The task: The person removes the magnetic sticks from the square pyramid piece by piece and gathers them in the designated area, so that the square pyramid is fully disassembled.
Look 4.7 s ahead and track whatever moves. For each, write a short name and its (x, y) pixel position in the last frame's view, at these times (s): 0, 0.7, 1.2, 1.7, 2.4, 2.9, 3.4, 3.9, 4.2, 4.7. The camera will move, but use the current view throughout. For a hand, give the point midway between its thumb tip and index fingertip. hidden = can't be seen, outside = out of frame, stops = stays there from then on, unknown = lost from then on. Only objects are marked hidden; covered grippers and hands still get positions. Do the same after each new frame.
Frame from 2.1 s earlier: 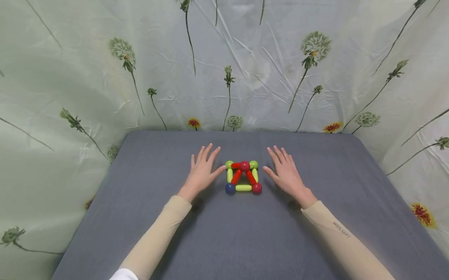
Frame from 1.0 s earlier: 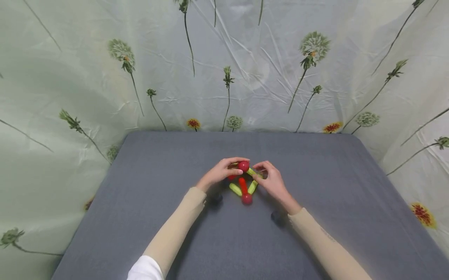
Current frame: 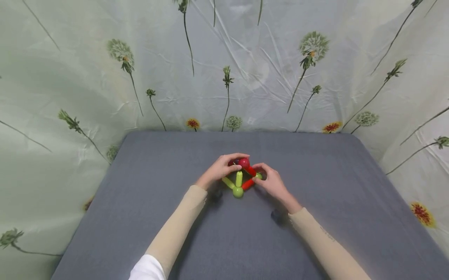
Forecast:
red magnetic ball: (244, 163) (244, 166) (244, 168) (241, 164) (230, 151) (233, 151) (234, 155) stops
green magnetic ball: (238, 192) (222, 187) (223, 194) stops
green magnetic ball: (259, 177) (248, 193) (250, 198) stops
red magnetic stick: hidden hidden (232, 167) (232, 167) (232, 167) (232, 167) (232, 168) (229, 163) (200, 156) (200, 156)
green magnetic stick: (239, 179) (227, 180) (230, 183) stops
red magnetic stick: (251, 171) (246, 180) (248, 187) stops
red magnetic stick: (248, 184) (235, 189) (236, 196) stops
left hand: (244, 163) (245, 167) (245, 170) (241, 165) (229, 151) (231, 149) (228, 165) (227, 163) (200, 156) (200, 152)
right hand: (251, 173) (246, 182) (244, 171) (243, 175) (244, 173) stops

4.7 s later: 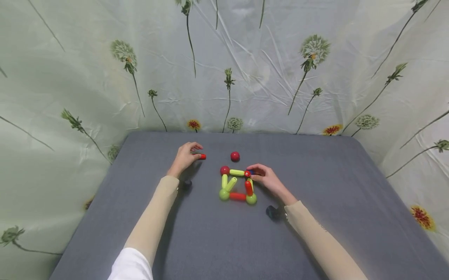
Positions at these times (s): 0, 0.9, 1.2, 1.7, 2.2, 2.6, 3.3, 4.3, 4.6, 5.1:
red magnetic stick: (248, 173) (234, 166) (202, 162) stops
green magnetic stick: (232, 184) (232, 184) (232, 184) (232, 184) (231, 184) (222, 175) (199, 165) stops
red magnetic stick: (249, 188) (249, 188) (249, 188) (249, 188) (249, 188) (249, 188) (249, 188) (232, 181) (201, 170) (199, 169)
left hand: (201, 153) (226, 166) (196, 161) (196, 158) (233, 183) (219, 174) (193, 163) (227, 180) (196, 170) (206, 167)

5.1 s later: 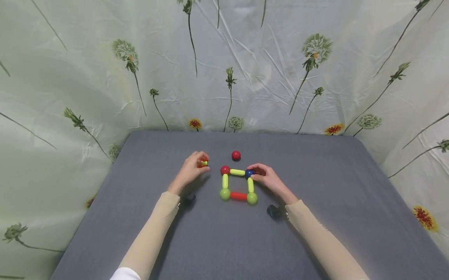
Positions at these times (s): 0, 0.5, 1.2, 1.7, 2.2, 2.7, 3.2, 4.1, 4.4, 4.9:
red magnetic ball: (225, 170) (225, 171) (227, 155) stops
green magnetic stick: (238, 173) (238, 173) (238, 173) (238, 173) (219, 170) (200, 171) stops
green magnetic stick: (225, 181) (225, 181) (225, 181) (225, 181) (225, 181) (225, 181) (225, 183) (199, 175) stops
left hand: (207, 166) (226, 173) (226, 153) (236, 175) (216, 171) (197, 171) (225, 182) (192, 176) (217, 187) (228, 197)

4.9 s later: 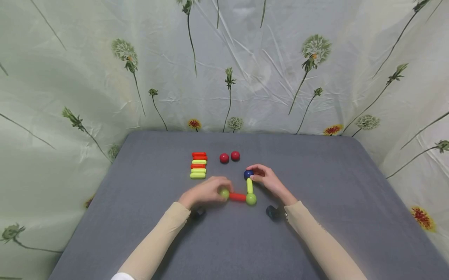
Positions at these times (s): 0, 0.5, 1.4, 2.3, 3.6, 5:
blue magnetic ball: (248, 174) (248, 174) (248, 174) (248, 175) (256, 178) (256, 181)
green magnetic ball: (224, 194) (224, 192) (232, 166) stops
green magnetic ball: (251, 199) (251, 199) (251, 199) (251, 199) (236, 193) (222, 165)
red magnetic stick: (238, 197) (238, 197) (238, 197) (238, 197) hidden (201, 180)
left hand: (227, 197) (226, 196) (232, 165) (240, 200) (220, 184) (237, 179)
right hand: (247, 174) (246, 174) (247, 174) (246, 174) (253, 178) (254, 181)

